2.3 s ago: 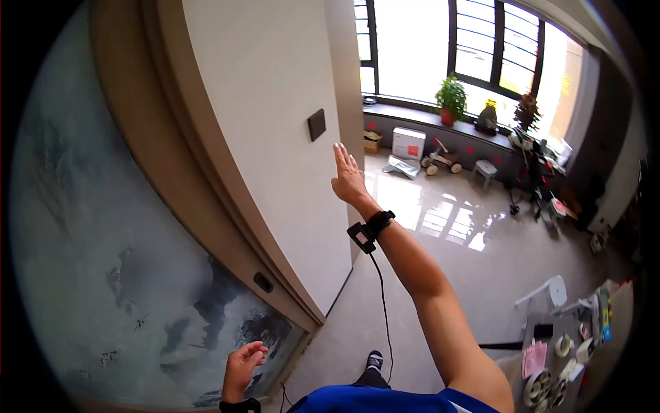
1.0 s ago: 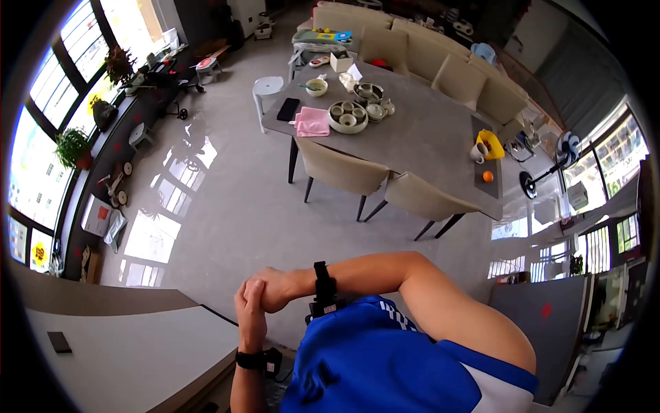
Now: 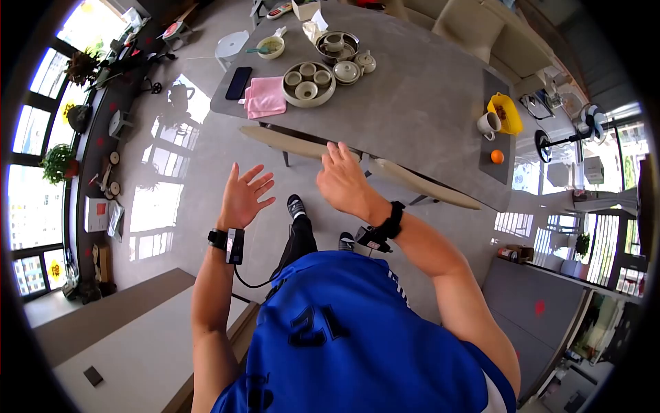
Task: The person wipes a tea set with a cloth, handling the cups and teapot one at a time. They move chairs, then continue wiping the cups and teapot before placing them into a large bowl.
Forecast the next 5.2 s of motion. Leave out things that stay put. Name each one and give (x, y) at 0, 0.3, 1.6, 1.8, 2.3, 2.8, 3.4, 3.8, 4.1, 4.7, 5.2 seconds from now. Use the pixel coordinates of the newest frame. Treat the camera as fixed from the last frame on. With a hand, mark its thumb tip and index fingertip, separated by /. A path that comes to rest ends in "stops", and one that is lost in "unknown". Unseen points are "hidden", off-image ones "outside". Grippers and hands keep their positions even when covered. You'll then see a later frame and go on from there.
white paper tissue: (319, 21) (319, 21) outside (265, 13) (250, 52) (236, 100) (330, 128) (393, 148) (375, 136) (354, 128) (354, 93)
left hand: (235, 163)/(263, 167) (214, 114)/(240, 125) (228, 64)/(237, 70) (219, 54)/(240, 61) (236, 49)/(255, 50) (240, 77)/(254, 81) (286, 96)/(295, 104) (278, 103)/(282, 107) (288, 90)/(289, 92) (300, 93)/(294, 95) (299, 81)/(299, 86)
right hand: (328, 181)/(331, 180) (309, 122)/(301, 91) outside (257, 21)/(252, 23) (240, 34)/(221, 55) (233, 93)/(237, 69) (330, 123)/(332, 122) (396, 143)/(394, 134) (377, 128)/(371, 125) (354, 121)/(352, 117) (355, 84)/(352, 82)

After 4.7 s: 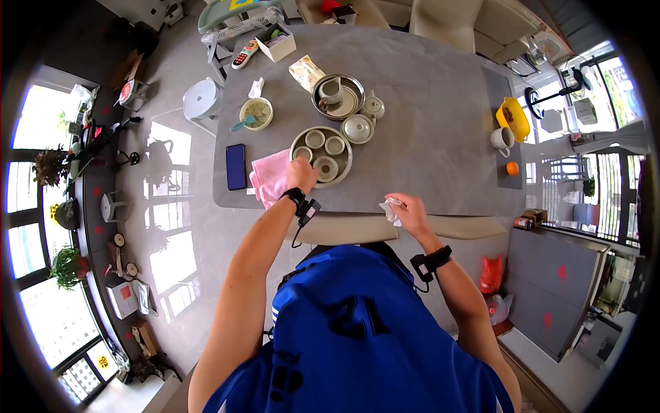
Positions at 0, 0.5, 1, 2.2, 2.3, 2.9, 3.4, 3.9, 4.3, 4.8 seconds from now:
white paper tissue: (392, 211) (388, 180) (382, 148) (375, 148) (371, 150) (384, 167) (398, 148) (374, 160) (399, 162) (414, 163)
ceramic tea strainer bowl: (325, 169) (326, 164) (367, 169) (366, 172) (367, 174) (364, 173) (359, 161) (356, 159) (367, 173) (414, 150)
left hand: (315, 169)/(309, 172) (317, 167)/(318, 174) (367, 169)/(374, 177) (352, 148)/(381, 160) (357, 150)/(382, 167) (349, 148)/(378, 169) (344, 138)/(379, 145) (338, 140)/(368, 147) (350, 150)/(372, 163) (336, 179)/(344, 186)
right hand: (392, 206)/(387, 200) (389, 173)/(383, 167) (382, 142)/(367, 143) (380, 143)/(364, 143) (375, 147)/(363, 154) (386, 163)/(377, 151) (402, 155)/(394, 138) (369, 184)/(361, 158) (382, 188)/(385, 174) (414, 156)/(417, 165)

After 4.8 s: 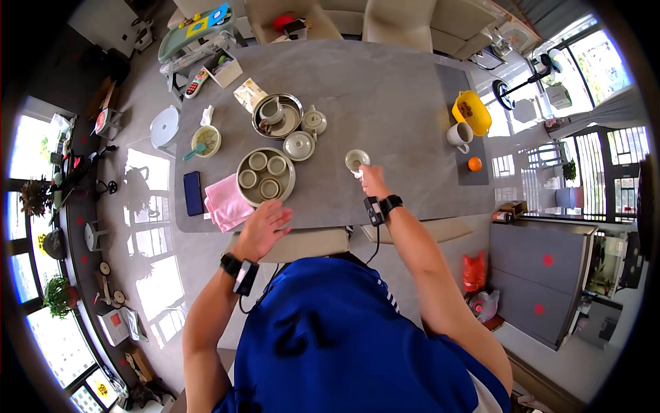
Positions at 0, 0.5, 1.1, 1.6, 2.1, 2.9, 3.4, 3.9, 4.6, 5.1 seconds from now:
white paper tissue: (359, 173) (363, 164) (402, 221) (415, 236) hidden hidden hidden hidden hidden hidden
beige dining chair: (301, 245) (301, 245) (301, 245) (285, 267) (283, 300) (290, 319) (287, 313) (289, 311) (284, 303) (269, 312)
beige dining chair: (438, 231) (438, 231) (438, 231) (408, 241) (400, 233) (399, 226) (413, 232) (422, 274) (431, 302) (432, 281)
left hand: (268, 200)/(282, 205) (249, 256)/(253, 262) (277, 244)/(286, 252) (278, 253)/(279, 251) (265, 315)/(265, 313) (278, 352)/(281, 350) (282, 351)/(282, 349) (280, 350)/(287, 348) (280, 350)/(286, 346) (260, 361)/(264, 360)
right hand: (359, 166)/(362, 175) (362, 157)/(365, 164) (395, 224)/(397, 224) (414, 243)/(416, 237) (420, 235)/(421, 234) (418, 235)/(419, 235) (440, 263)/(441, 262) (450, 328)/(449, 327) (444, 359)/(444, 358) (425, 361)/(428, 357)

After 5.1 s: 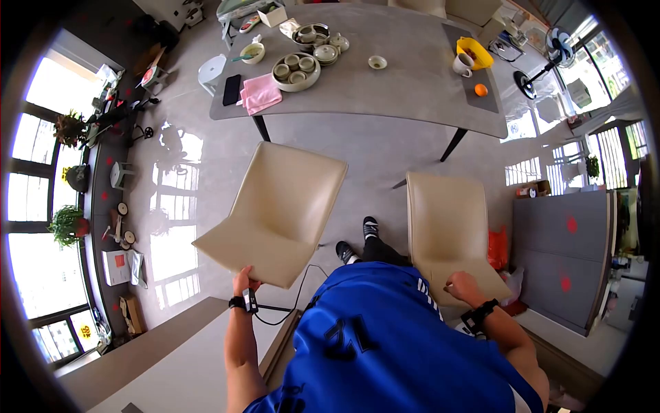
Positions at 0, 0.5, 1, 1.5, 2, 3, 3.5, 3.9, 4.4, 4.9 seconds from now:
white paper tissue: hidden hidden hidden hidden hidden (416, 115) (365, 113) (360, 109) (352, 105) (314, 75)
beige dining chair: (273, 217) (269, 226) (246, 182) stops
left hand: (247, 264)/(253, 267) (230, 279)/(228, 284) (211, 149)/(211, 141) unknown
right hand: (446, 290)/(449, 287) (437, 257)/(438, 261) (454, 211)/(453, 218) (471, 168)/(465, 175) (443, 114)/(439, 123) (407, 109)/(407, 111) (357, 113)/(358, 111) (360, 106)/(360, 105) (348, 103)/(351, 100) (315, 76)/(314, 69)

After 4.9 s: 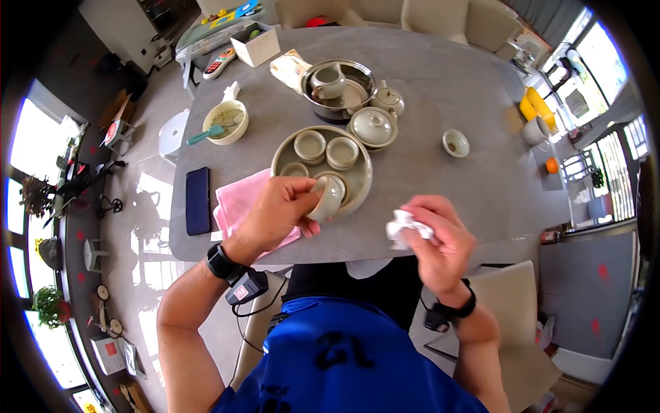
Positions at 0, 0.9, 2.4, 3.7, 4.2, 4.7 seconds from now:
white paper tissue: (405, 228) (377, 242) (392, 208) hidden (408, 246) (490, 184)
small ceramic teacup: (326, 198) (356, 244) (364, 209) (385, 234) (392, 238) (482, 165)
left hand: (324, 192)/(332, 197) (359, 198)/(383, 233) (344, 182)/(381, 191) (382, 249)/(399, 196) (391, 257)/(406, 209) (332, 225)/(333, 195)
right hand: (405, 228)/(404, 212) (373, 239)/(370, 224) (390, 202)/(388, 182) (389, 235)/(387, 228) (398, 233)/(401, 234) (489, 169)/(491, 179)

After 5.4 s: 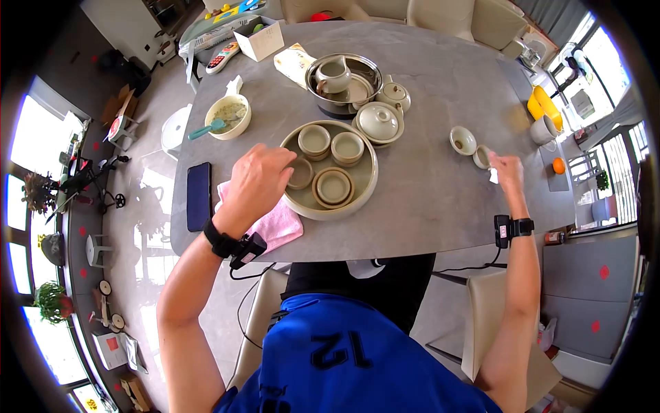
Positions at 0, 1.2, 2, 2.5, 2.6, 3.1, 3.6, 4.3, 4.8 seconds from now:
white paper tissue: (494, 174) (373, 231) (384, 211) (390, 205) (398, 217) (386, 224) (376, 230) (389, 237) (403, 232)
small ceramic teacup: (298, 172) (356, 226) hidden hidden hidden (375, 208) (382, 202) (388, 216) (394, 238)
left hand: (290, 170)/(293, 157) (361, 211)/(373, 203) (365, 173)/(408, 178) (374, 195)/(404, 194) (376, 194)/(407, 194) (377, 186)/(406, 188) (368, 179)/(403, 182) (368, 185)/(403, 199) (383, 192)/(409, 221)
right hand: (494, 152)/(500, 169) (372, 229)/(361, 215) (387, 220)/(395, 192) (395, 216)/(398, 199) (403, 211)/(402, 198) (382, 244)/(394, 216) (388, 231)/(385, 210) (391, 239)/(389, 222) (411, 236)/(413, 227)

